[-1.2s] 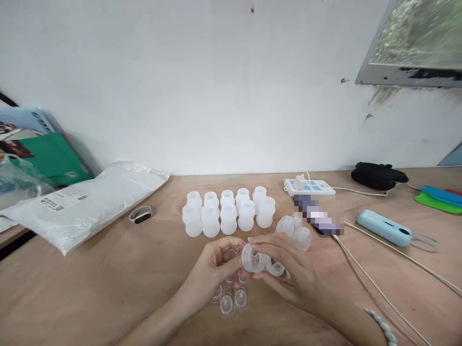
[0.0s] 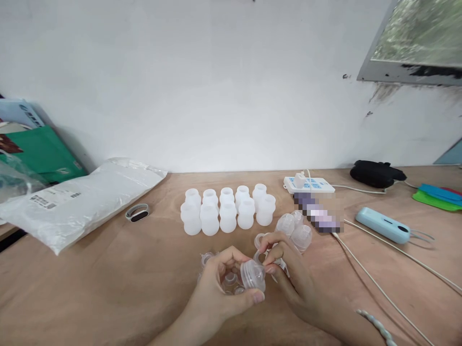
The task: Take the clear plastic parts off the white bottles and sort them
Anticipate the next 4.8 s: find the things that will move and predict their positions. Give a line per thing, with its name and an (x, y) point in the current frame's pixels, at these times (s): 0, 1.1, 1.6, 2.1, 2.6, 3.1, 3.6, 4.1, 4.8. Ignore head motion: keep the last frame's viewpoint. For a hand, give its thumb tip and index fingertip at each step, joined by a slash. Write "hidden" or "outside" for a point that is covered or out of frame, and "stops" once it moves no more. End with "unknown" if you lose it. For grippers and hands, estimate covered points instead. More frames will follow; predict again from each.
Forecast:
white baby bottle: (191, 219) (190, 219) (205, 236) (226, 263) (223, 265) (231, 262) (233, 261) (231, 259) (237, 266)
clear screw ring: (251, 276) (256, 267) (259, 258) (258, 256) (258, 258) (260, 260) (262, 256) (260, 254) (265, 258)
clear silicone nipple: (258, 272) (267, 267) (272, 258) (269, 257) (268, 256) (272, 257) (272, 255) (272, 250) (276, 253)
left hand: (266, 296)/(252, 275) (193, 221)/(186, 204) (206, 247)/(209, 218) (226, 262)/(228, 245) (229, 252)/(235, 261) (233, 269)/(233, 249) (232, 268)/(232, 247) (234, 261)/(233, 244) (240, 278)/(248, 249)
right hand: (270, 259)/(267, 271) (254, 287)/(250, 255) (258, 273)/(255, 243) (264, 263)/(253, 248) (263, 262)/(250, 250) (259, 262)/(254, 244) (267, 249)/(261, 229) (268, 251)/(262, 233) (267, 253)/(264, 256)

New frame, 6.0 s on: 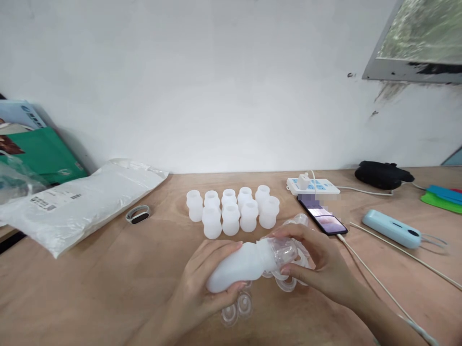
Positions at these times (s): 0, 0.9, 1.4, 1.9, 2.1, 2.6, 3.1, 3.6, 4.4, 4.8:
white baby bottle: (238, 266) (237, 260) (182, 214) (193, 220) stops
clear screw ring: (267, 255) (265, 250) (173, 200) (190, 208) stops
clear silicone nipple: (281, 252) (277, 247) (170, 195) (189, 203) stops
clear dome cap: (284, 251) (276, 247) (170, 196) (189, 203) stops
clear silicone nipple: hidden hidden (209, 265) (209, 265) (209, 265) (209, 265) (209, 264) (210, 248) (250, 271) (253, 271)
clear screw ring: hidden hidden (280, 267) (280, 267) (280, 267) (280, 267) (280, 267) (277, 245) (251, 271) (251, 272)
left hand: (241, 278)/(245, 248) (233, 270)/(235, 242) (190, 215)/(180, 203) (198, 231)/(193, 216) (185, 226)/(168, 210) (194, 267)/(212, 255) (204, 275)/(214, 268) (209, 254)/(213, 250) (258, 292)/(260, 270) (262, 286)/(258, 263)
right hand: (277, 267)/(273, 239) (272, 264)/(269, 231) (279, 239)/(277, 227) (276, 239)/(272, 233) (275, 242)/(271, 246) (277, 282)/(270, 257) (301, 266)/(289, 257) (281, 248)/(271, 239) (254, 288)/(247, 265) (265, 268)/(256, 274)

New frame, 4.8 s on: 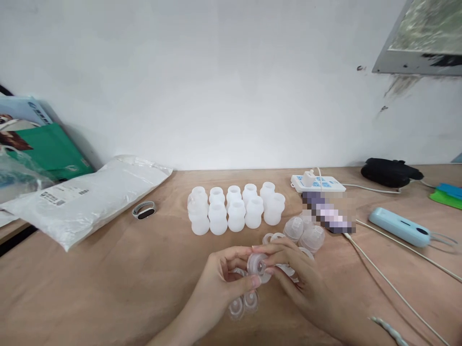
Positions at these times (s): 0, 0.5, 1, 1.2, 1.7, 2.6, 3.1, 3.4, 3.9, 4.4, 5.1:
white baby bottle: (200, 194) (200, 194) (200, 194) (200, 194) (200, 194) (168, 201) (228, 251) (234, 279) (234, 269) (235, 267) (236, 262)
clear silicone nipple: (260, 266) (267, 270) (270, 270) (266, 269) (279, 265) (280, 263) (281, 257) (275, 267) (277, 260) (280, 258) (276, 251)
clear screw ring: (258, 267) (260, 274) (256, 267) (253, 267) (267, 265) (268, 262) (269, 256) (265, 267) (266, 261) (268, 261) (265, 253)
left hand: (270, 281)/(265, 258) (272, 290)/(268, 260) (268, 284)/(260, 257) (267, 284)/(259, 257) (168, 206)/(172, 202) (167, 204)/(148, 200) (229, 254)/(232, 232) (246, 270)/(242, 258) (239, 291)/(246, 250) (244, 280)/(237, 260) (241, 266)/(236, 252)
right hand: (272, 263)/(263, 268) (276, 267)/(270, 273) (287, 264)/(287, 277) (274, 276)/(270, 261) (268, 279)/(265, 251) (269, 273)/(266, 252) (272, 267)/(266, 242) (275, 271)/(260, 256) (269, 270)/(260, 246) (267, 271)/(262, 246) (270, 268)/(279, 282)

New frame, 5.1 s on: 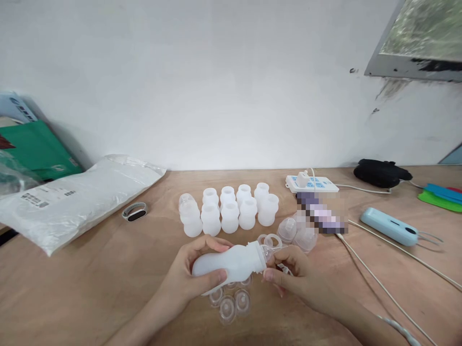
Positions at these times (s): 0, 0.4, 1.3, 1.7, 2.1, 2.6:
white baby bottle: (225, 266) (225, 275) (234, 287) (235, 284) (232, 276) (225, 275)
clear silicone nipple: (268, 254) (269, 260) (277, 272) (275, 268) (267, 257) (265, 252)
clear screw ring: (257, 257) (258, 262) (266, 275) (263, 270) (256, 261) (252, 255)
clear dome cap: (287, 230) (287, 230) (287, 230) (287, 230) (285, 231) (274, 253)
left hand: (231, 271)/(227, 256) (233, 270)/(229, 263) (236, 300)/(237, 277) (227, 293)/(236, 284) (228, 288)/(236, 278) (224, 285)/(226, 273)
right hand: (261, 272)/(271, 286) (261, 272)/(258, 241) (261, 275)/(262, 273) (266, 272)/(257, 262) (294, 228)/(283, 226) (275, 259)/(267, 239)

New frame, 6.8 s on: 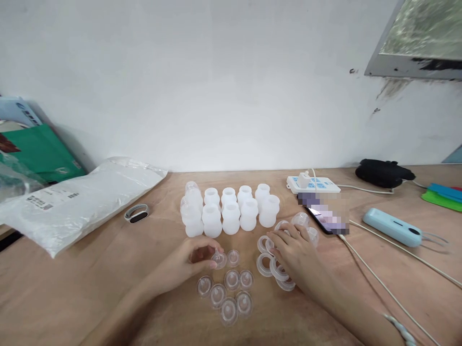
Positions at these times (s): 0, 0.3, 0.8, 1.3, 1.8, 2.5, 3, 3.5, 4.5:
white baby bottle: (212, 221) (212, 221) (212, 221) (212, 221) (212, 221) (212, 221) (207, 226) (215, 251) (224, 273)
clear silicone nipple: (219, 259) (225, 257) (241, 274) (251, 283) (257, 296) (261, 288) (266, 284) (271, 272) (271, 265)
clear screw ring: (274, 244) (263, 248) (245, 275) (249, 284) (248, 301) (249, 292) (251, 285) (257, 273) (259, 266)
left hand: (220, 262)/(223, 258) (231, 265)/(230, 258) (245, 289)/(251, 278) (258, 312)/(251, 264) (248, 334)/(237, 293) (253, 310)/(246, 269) (208, 234)/(211, 221) (214, 257)/(220, 237) (230, 283)/(232, 262)
right hand: (274, 243)/(268, 243) (272, 258)/(264, 244) (255, 288)/(245, 277) (263, 278)/(254, 290) (272, 289)/(265, 297) (254, 308)/(246, 275) (256, 302)/(249, 273) (262, 289)/(256, 259) (259, 278)/(257, 252)

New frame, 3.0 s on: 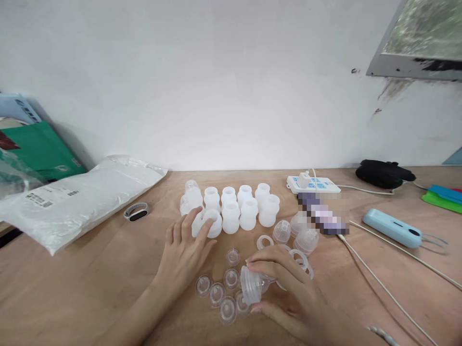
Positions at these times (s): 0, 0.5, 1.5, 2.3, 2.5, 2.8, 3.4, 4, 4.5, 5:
white baby bottle: (206, 225) (215, 249) (223, 271) (225, 272) (224, 272) (225, 271) (219, 262) (228, 278) (227, 277) (233, 281)
clear silicone nipple: (266, 284) (270, 272) (270, 264) (273, 263) (270, 264) (269, 262) (262, 249) (272, 269) (271, 268) (279, 269)
clear screw ring: (250, 284) (257, 272) (258, 265) (261, 266) (258, 267) (258, 265) (250, 253) (260, 273) (260, 271) (267, 271)
left hand: (208, 233)/(211, 220) (214, 256)/(220, 236) (230, 282)/(232, 261) (231, 280)/(232, 262) (231, 282)/(232, 263) (232, 277)/(232, 260) (227, 265)/(226, 253) (235, 287)/(236, 266) (235, 287)/(235, 266) (238, 301)/(243, 264)
right hand: (255, 301)/(249, 272) (261, 288)/(256, 258) (258, 277)/(257, 251) (265, 258)/(268, 282) (258, 269)/(259, 269) (262, 263)/(254, 253) (265, 283)/(265, 285) (261, 277)/(256, 256) (259, 292)/(252, 256) (265, 275)/(257, 260)

